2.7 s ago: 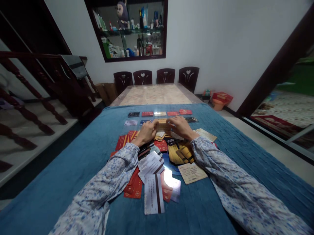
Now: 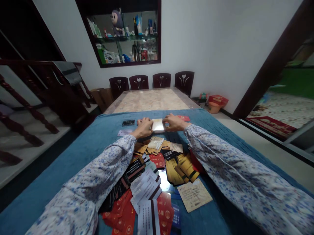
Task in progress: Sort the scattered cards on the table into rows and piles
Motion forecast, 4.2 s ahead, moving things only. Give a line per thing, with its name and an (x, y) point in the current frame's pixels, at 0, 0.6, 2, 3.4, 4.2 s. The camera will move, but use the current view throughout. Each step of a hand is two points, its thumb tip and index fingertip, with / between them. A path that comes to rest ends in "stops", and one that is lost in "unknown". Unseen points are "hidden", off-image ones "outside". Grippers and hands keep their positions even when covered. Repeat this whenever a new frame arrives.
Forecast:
left hand: (150, 132)/(153, 128) (150, 126)/(152, 125) (150, 125)/(151, 126) (149, 124)/(151, 123) (136, 133)/(141, 130)
right hand: (165, 130)/(164, 127) (164, 125)/(163, 122) (163, 123)/(162, 122) (165, 122)/(162, 120) (158, 128)/(157, 130)

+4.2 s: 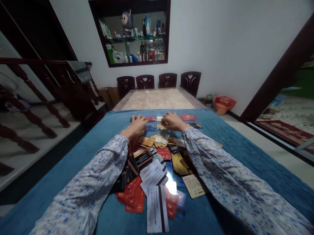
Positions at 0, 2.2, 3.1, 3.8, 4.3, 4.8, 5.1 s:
orange-gold card: hidden (146, 143) (145, 137) (145, 137) (144, 137) (145, 135) (145, 134)
left hand: (144, 128)/(148, 126) (140, 143)/(141, 146) (135, 139)/(142, 136) (135, 140)/(141, 135) (134, 139)/(139, 136) (136, 140)/(140, 134) (137, 140)/(141, 133)
right hand: (164, 124)/(163, 126) (152, 142)/(152, 143) (152, 135)/(149, 134) (152, 138)/(147, 132) (150, 139)/(146, 132) (150, 138)/(148, 129) (151, 137)/(150, 130)

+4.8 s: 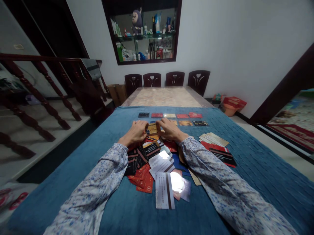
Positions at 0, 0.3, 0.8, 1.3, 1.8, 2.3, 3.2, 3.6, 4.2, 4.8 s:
orange-gold card: (153, 129) (153, 128) (158, 128) (164, 126) (169, 122) stops
left hand: (144, 133)/(148, 127) (145, 133)/(148, 127) (151, 132)/(153, 127) (157, 130)/(158, 127) (161, 127)/(162, 125) (164, 125)/(164, 124) (162, 126)/(164, 125) (162, 126)/(165, 126) (163, 125)/(165, 125) (162, 131)/(164, 132)
right hand: (157, 132)/(155, 124) (158, 131)/(157, 125) (165, 131)/(163, 127) (170, 130)/(170, 128) (175, 127)/(175, 125) (176, 125)/(176, 124) (176, 125)/(175, 124) (176, 125)/(174, 124) (174, 124)/(173, 122) (173, 129)/(167, 128)

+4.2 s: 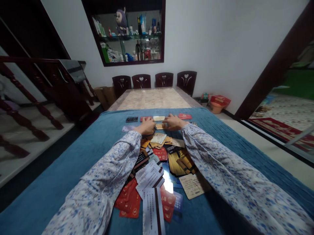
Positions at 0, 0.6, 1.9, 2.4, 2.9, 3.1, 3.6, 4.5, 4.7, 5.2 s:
left hand: (152, 130)/(155, 130) (152, 138)/(154, 137) (160, 145)/(156, 149) (159, 145)/(155, 150) (155, 140)/(156, 145) (152, 138)/(154, 142) (151, 135)/(156, 133) (150, 139)/(154, 132) stops
right hand: (164, 128)/(163, 126) (164, 133)/(157, 133) (167, 141)/(162, 140) (169, 142)/(164, 140) (169, 139)/(165, 138) (169, 137)/(166, 138) (168, 134)/(163, 130) (167, 138)/(162, 129) (167, 138)/(163, 129) (167, 138)/(164, 131)

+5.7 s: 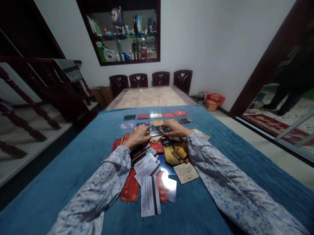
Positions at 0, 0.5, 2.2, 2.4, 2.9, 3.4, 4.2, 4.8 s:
glossy black card with gold print: (156, 131) (163, 128) (185, 119) stops
left hand: (149, 136)/(151, 131) (156, 133)/(157, 129) (179, 124)/(181, 119) (179, 124)/(179, 121) (178, 123)/(178, 122) (178, 124)/(178, 121) (177, 122)/(177, 121) (166, 127)/(167, 126)
right hand: (164, 134)/(162, 130) (171, 132)/(167, 128) (192, 123)/(189, 120) (192, 123)/(188, 120) (192, 123)/(188, 121) (192, 123)/(187, 120) (192, 121)/(188, 117) (183, 123)/(181, 123)

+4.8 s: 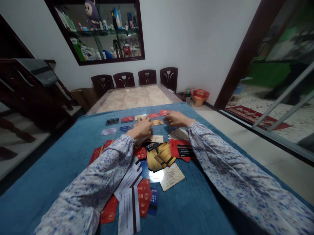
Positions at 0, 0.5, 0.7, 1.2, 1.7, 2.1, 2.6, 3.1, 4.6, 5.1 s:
left hand: (151, 130)/(152, 128) (140, 137)/(141, 136) (137, 140)/(137, 139) (138, 143)/(136, 144) (141, 144)/(136, 147) (142, 145)/(137, 149) (137, 142)/(137, 148) (133, 137)/(135, 142) (131, 140)/(135, 133) (132, 141)/(136, 133)
right hand: (168, 124)/(166, 124) (155, 131)/(150, 128) (152, 133)/(147, 130) (150, 139)/(145, 138) (150, 140)/(145, 140) (150, 140)/(147, 141) (151, 137)/(146, 138) (149, 133)/(145, 134) (149, 137)/(144, 128) (148, 137)/(145, 129)

